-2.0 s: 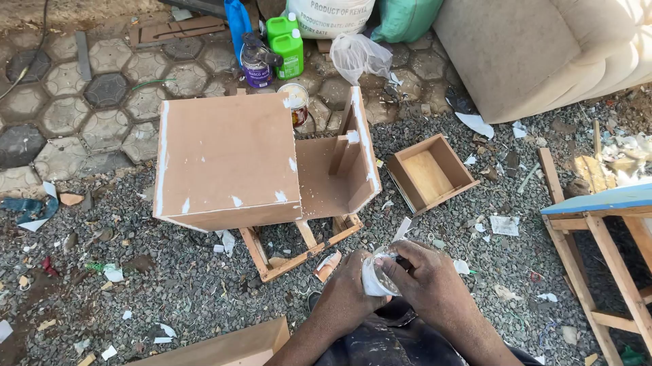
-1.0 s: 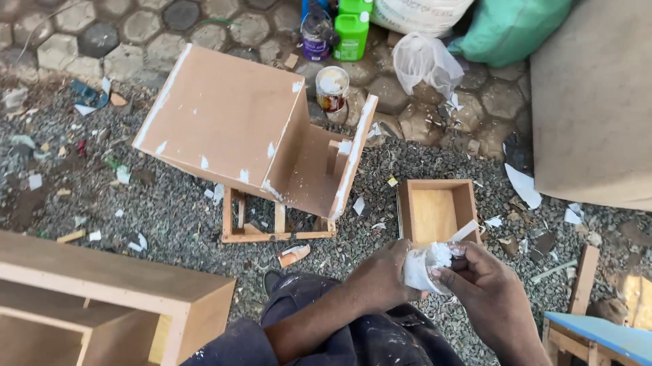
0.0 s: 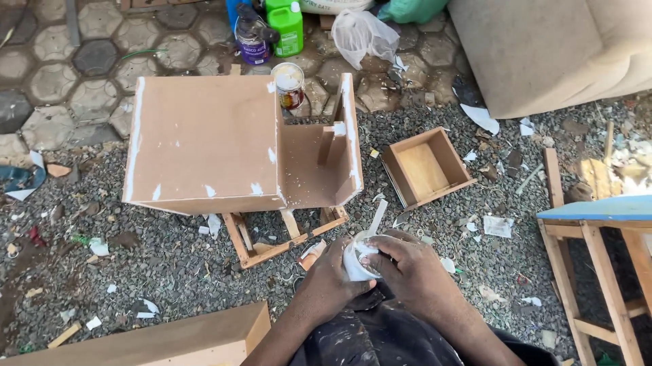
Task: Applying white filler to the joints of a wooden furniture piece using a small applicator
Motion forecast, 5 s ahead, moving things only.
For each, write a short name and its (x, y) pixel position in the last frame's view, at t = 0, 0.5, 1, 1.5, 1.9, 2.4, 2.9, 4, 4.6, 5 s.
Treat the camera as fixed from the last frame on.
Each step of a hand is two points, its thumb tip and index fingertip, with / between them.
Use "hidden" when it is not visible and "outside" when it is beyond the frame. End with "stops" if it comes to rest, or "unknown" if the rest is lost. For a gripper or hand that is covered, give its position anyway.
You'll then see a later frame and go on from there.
small plastic cup of white filler: (362, 260) (300, 215) (193, 205) outside outside outside outside outside outside outside
flat mixing stick: (376, 220) (312, 176) (208, 170) (19, 166) (19, 144) (26, 64) outside outside outside outside
small filler applicator: (368, 251) (302, 204) (173, 190) outside outside outside outside outside outside outside
left hand: (378, 283)/(361, 244) (317, 231)/(305, 203) (201, 223)/(194, 193) outside/(12, 178) outside/(1, 158) outside/(7, 82) outside outside outside outside
right hand: (368, 253)/(366, 250) (299, 207)/(296, 202) (165, 193)/(172, 187) outside outside outside outside outside outside outside

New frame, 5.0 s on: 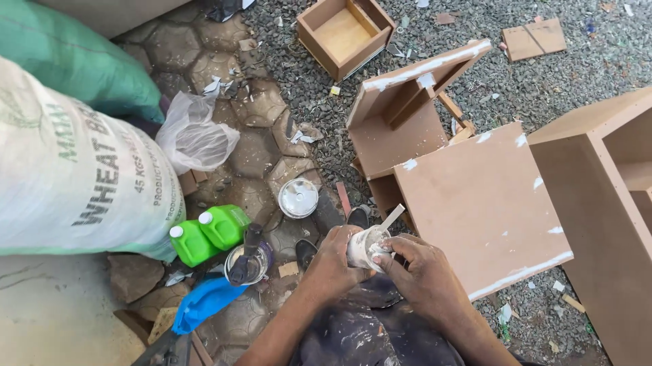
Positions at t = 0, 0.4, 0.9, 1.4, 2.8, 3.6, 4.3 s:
small plastic cup of white filler: (368, 248) (399, 205) (435, 174) (458, 186) (499, 227) outside outside
flat mixing stick: (391, 219) (419, 175) (451, 146) (481, 162) (518, 204) outside outside
small filler applicator: (379, 250) (413, 195) (453, 161) (470, 179) (498, 230) outside outside
left hand: (372, 273)/(364, 235) (410, 229)/(397, 191) (448, 195)/(431, 166) (463, 209)/(455, 178) (507, 247)/(498, 216) outside outside
right hand: (380, 258)/(381, 257) (413, 200)/(411, 200) (455, 165)/(451, 169) (477, 186)/(470, 189) (506, 239)/(497, 231) outside outside

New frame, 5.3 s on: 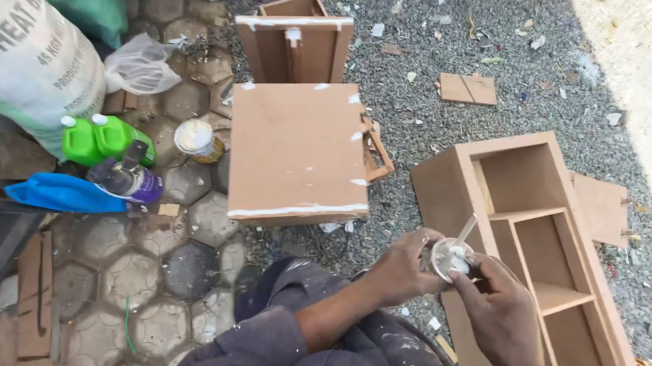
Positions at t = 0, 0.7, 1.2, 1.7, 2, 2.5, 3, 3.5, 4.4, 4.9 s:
small plastic cup of white filler: (450, 259) (512, 146) (480, 78) (424, 41) (419, 23) (384, 79) (347, 107) (336, 105) (331, 100) (331, 100)
flat mixing stick: (466, 231) (537, 110) (486, 40) (415, 15) (408, 7) (376, 76) (341, 106) (331, 105) (327, 100) (327, 100)
small filler applicator: (458, 262) (522, 147) (494, 60) (437, 16) outside (375, 37) (356, 79) (354, 98) (332, 128) (331, 128)
left hand: (455, 288)/(444, 244) (548, 141)/(521, 123) (515, 63)/(487, 42) (449, 14)/(416, 13) outside/(409, 4) (390, 54)/(378, 72) (348, 87)/(339, 103) (341, 88)/(332, 108) (352, 146)/(348, 149) (356, 147)/(351, 149)
right hand: (455, 275)/(461, 261) (526, 153)/(524, 146) (500, 64)/(493, 63) (441, 16)/(446, 15) outside (379, 34)/(373, 41) (359, 79)/(358, 83) (357, 99)/(358, 103) (335, 126)/(334, 127) (336, 126)/(333, 128)

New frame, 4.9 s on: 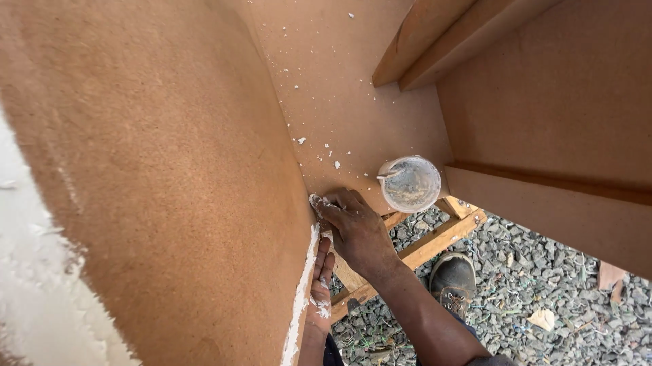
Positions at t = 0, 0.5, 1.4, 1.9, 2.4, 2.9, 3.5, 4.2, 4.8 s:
small filler applicator: (317, 201) (324, 219) (321, 216) (324, 211) (332, 230) (320, 207) (337, 238) stops
left hand: (307, 264)/(311, 246) (294, 267)/(304, 244) (301, 253)/(309, 235) (300, 263)/(311, 243) (299, 265)/(310, 239) (296, 253)/(310, 234) (310, 263)/(313, 237) (308, 267)/(313, 250) (308, 273)/(306, 241)
right hand: (327, 215)/(316, 209) (335, 233)/(320, 227) (331, 221)/(329, 221) (332, 219)/(330, 217) (340, 242)/(332, 236) (335, 238)/(319, 211) (343, 252)/(336, 248) (334, 244)/(330, 241) (339, 255)/(336, 240)

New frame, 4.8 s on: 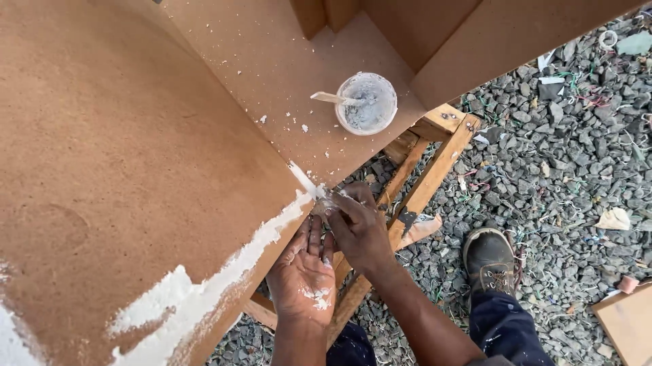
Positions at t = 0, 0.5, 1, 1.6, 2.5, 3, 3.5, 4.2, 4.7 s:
small plastic cup of white filler: (366, 104) (366, 104) (366, 104) (366, 104) (366, 104) (366, 104) (366, 104) (401, 253) (400, 264)
flat mixing stick: (333, 99) (333, 99) (333, 99) (333, 99) (333, 99) (333, 99) (333, 99) (412, 306) (407, 313)
small filler applicator: (322, 194) (326, 206) (323, 199) (306, 198) (298, 210) (310, 203) (412, 153) hidden hidden
left hand: (304, 236)/(298, 210) (309, 234)/(302, 209) (311, 235)/(298, 210) (287, 238)/(309, 217) (310, 236)/(306, 223) (338, 226)/(324, 216) (323, 215)/(345, 185) (370, 218)/(373, 225) (369, 234)/(377, 232)
right hand: (334, 211)/(327, 199) (335, 212)/(328, 217) (336, 208)/(323, 194) (315, 229)/(295, 208) (315, 234)/(302, 242) (321, 232)/(302, 218) (376, 158)/(389, 166) (413, 274)/(401, 259) (408, 283)/(404, 282)

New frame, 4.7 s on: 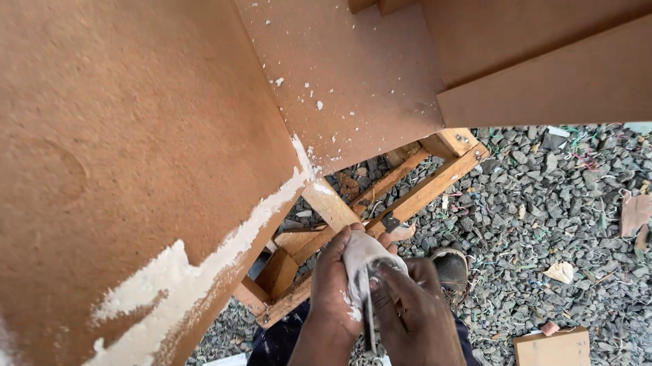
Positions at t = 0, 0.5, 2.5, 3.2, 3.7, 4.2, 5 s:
small plastic cup of white filler: (372, 266) (369, 284) (396, 271) outside hidden hidden hidden
flat mixing stick: (368, 315) (383, 335) (459, 302) outside hidden hidden hidden
left hand: (351, 229)/(359, 229) (344, 242)/(361, 244) (363, 233)/(377, 237) outside unknown
right hand: (375, 287)/(372, 284) (379, 289)/(368, 279) (403, 329)/(396, 312) unknown

